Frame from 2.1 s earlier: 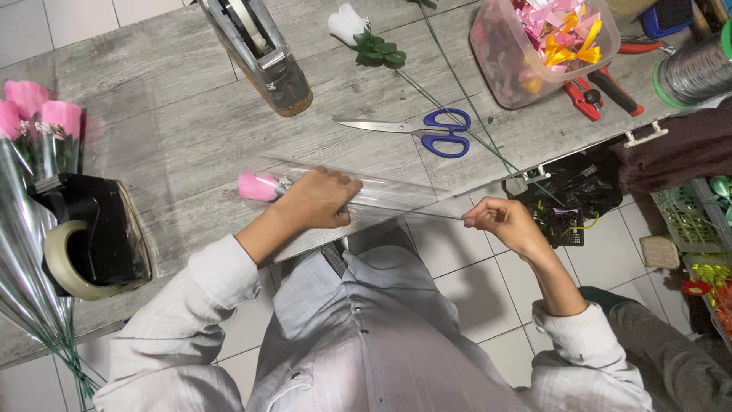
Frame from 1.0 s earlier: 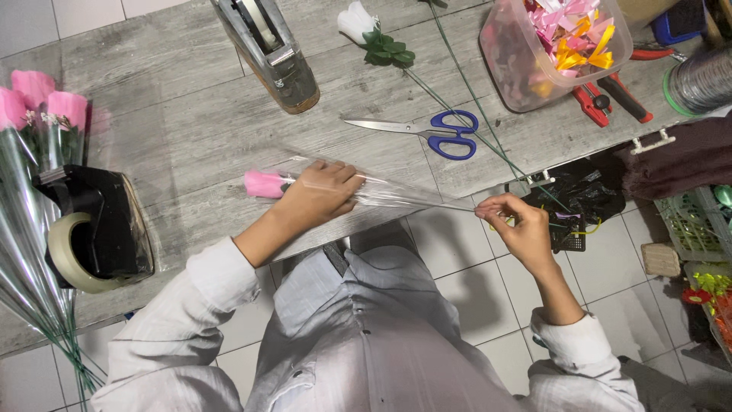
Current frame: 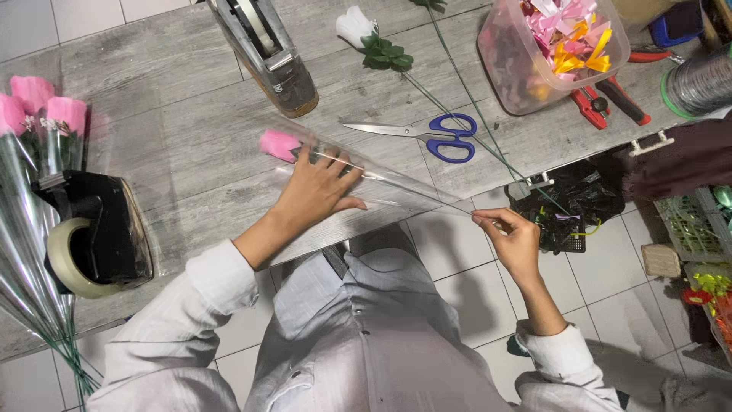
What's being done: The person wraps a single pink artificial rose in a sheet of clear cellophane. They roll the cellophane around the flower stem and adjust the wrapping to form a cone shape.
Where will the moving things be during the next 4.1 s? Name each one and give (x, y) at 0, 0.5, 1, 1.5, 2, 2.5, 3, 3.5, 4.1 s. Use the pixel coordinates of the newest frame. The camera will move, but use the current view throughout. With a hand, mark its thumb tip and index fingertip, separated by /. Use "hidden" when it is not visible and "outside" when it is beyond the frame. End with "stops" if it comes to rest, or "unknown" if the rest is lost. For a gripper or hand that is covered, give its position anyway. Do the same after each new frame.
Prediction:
left hand: (364, 206)/(360, 169) (360, 176)/(360, 157) (371, 199)/(366, 168) (363, 195)/(362, 168) (364, 201)/(357, 170) (358, 195)/(368, 178) (355, 192)/(358, 181) (353, 190)/(358, 180) (349, 194)/(363, 164)
right hand: (475, 219)/(475, 211) (475, 220)/(474, 213) (476, 221)/(475, 214) (477, 228)/(476, 220) (480, 223)/(479, 221) (481, 224)/(481, 222) (474, 227)/(474, 225) (474, 239)/(473, 235) (479, 216)/(478, 209)

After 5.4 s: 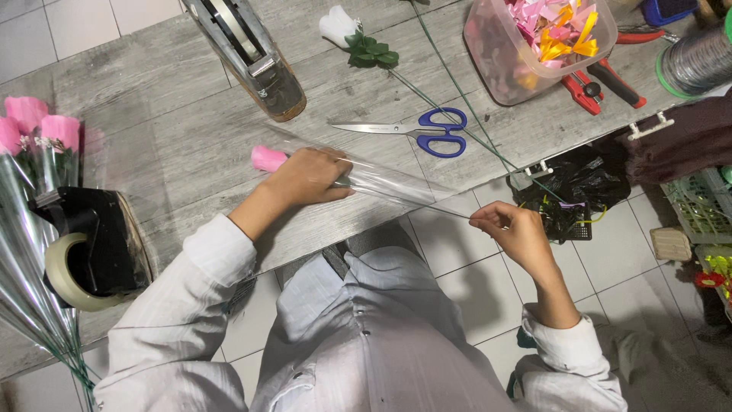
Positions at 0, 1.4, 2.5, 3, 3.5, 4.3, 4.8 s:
pink artificial rose: (324, 176) (325, 177) (330, 179) (340, 174) (327, 186) (313, 202) (313, 197)
clear cellophane sheet: (357, 176) (355, 175) (351, 177) (352, 176) (346, 185) (332, 206) (321, 206)
left hand: (347, 193)/(343, 174) (335, 194)/(349, 165) (343, 198)/(351, 170) (367, 256)/(373, 249) (424, 243)/(426, 228) (402, 226)/(411, 223) (355, 219)/(370, 221)
right hand: (476, 225)/(475, 217) (473, 224)/(468, 215) (475, 228)/(470, 220) (476, 231)/(470, 228) (457, 253)/(451, 252) (448, 252)/(446, 251) (440, 279)/(435, 277)

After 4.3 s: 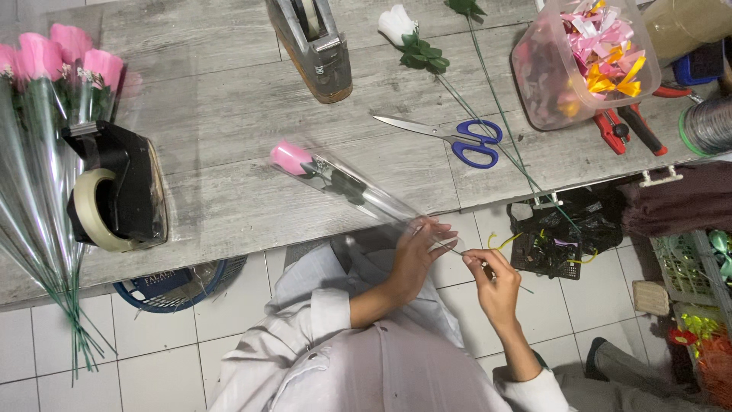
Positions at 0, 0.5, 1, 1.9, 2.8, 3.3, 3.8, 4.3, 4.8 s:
pink artificial rose: (343, 185) (346, 180) (336, 154) (350, 126) (321, 114) (347, 126) (339, 126) (333, 121) (351, 134)
clear cellophane sheet: (360, 192) (351, 190) (341, 164) (351, 126) (324, 118) (346, 129) (340, 129) (334, 124) (351, 137)
left hand: (427, 223)/(435, 222) (392, 205)/(402, 211) (377, 197)/(383, 196) (346, 214)/(386, 214) (354, 211)/(358, 221) (353, 205)/(367, 209) (357, 194)/(357, 206) (351, 196)/(363, 202) (368, 193)/(372, 216)
right hand: (466, 257)/(464, 255) (451, 283)/(446, 280) (423, 269)/(418, 267) (383, 268)/(383, 269) (370, 267)/(374, 268) (361, 262)/(354, 258) (356, 254)/(355, 252) (353, 252)/(358, 252) (338, 227)/(361, 100)

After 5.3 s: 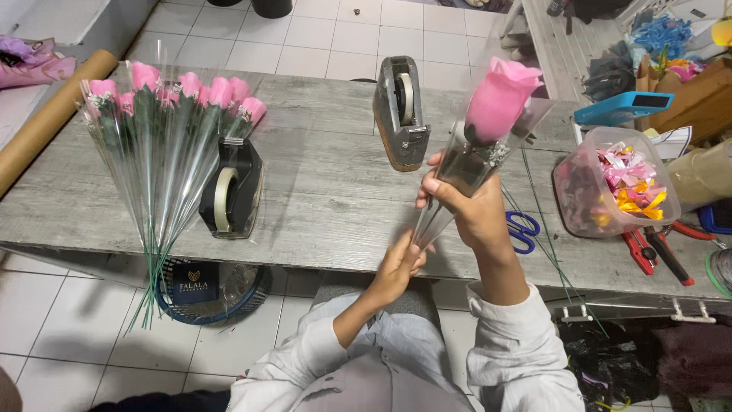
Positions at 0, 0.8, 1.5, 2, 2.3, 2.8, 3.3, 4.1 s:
pink artificial rose: (467, 166) (448, 170) (434, 173) (433, 167) (400, 148) (390, 133) (409, 145) (401, 154)
clear cellophane sheet: (465, 168) (448, 170) (434, 173) (433, 167) (400, 148) (390, 133) (409, 145) (401, 154)
left hand: (416, 243)/(433, 244) (414, 236)/(429, 248) (407, 224)/(415, 246) (403, 227)/(419, 244) (382, 213)/(402, 232) (371, 198)/(389, 217) (378, 206)/(387, 224) (356, 214)/(355, 234)
right hand: (421, 182)/(428, 162) (412, 177)/(414, 163) (394, 186)/(398, 167) (402, 178)/(398, 151) (464, 102)/(445, 74) (420, 123)/(422, 128) (424, 135)/(426, 140) (510, 99)/(519, 93)

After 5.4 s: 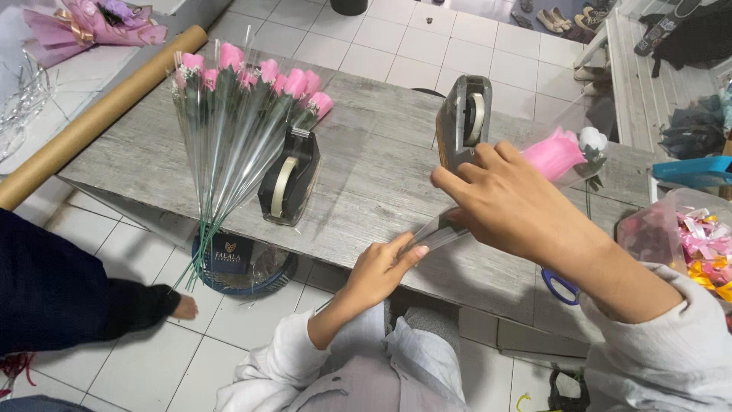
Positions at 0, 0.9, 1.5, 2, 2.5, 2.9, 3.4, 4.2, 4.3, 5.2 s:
pink artificial rose: (486, 200) (457, 178) (539, 100) (467, 76) (473, 68) (454, 57) (499, 73) (511, 81) (516, 82) (445, 58)
clear cellophane sheet: (486, 200) (457, 178) (531, 112) (463, 91) (467, 85) (448, 79) (487, 95) (496, 101) (501, 101) (440, 83)
left hand: (423, 250)/(407, 258) (417, 242)/(431, 254) (418, 268)/(426, 268) (402, 249)/(410, 250) (402, 251)/(411, 254) (397, 252)/(407, 255) (403, 259)/(413, 264) (403, 263)/(406, 269) (403, 262)/(408, 267) (396, 261)/(395, 265)
right hand: (448, 218)/(454, 191) (431, 254)/(448, 190) (482, 126)/(481, 105) (483, 149)/(487, 151) (480, 164)/(481, 168) (480, 166)/(484, 170) (422, 259)/(428, 257) (404, 260)/(408, 243) (400, 258)/(399, 234) (397, 255)/(403, 251)

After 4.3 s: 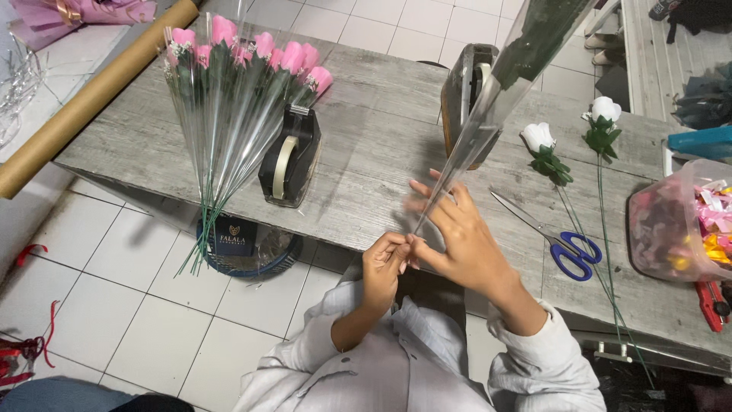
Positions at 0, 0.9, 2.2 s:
pink artificial rose: (532, 44) (453, 19) (493, 33)
clear cellophane sheet: (515, 66) (448, 48) (482, 58)
right hand: (408, 237)/(406, 212) (404, 234)/(411, 229) (401, 233)/(412, 231)

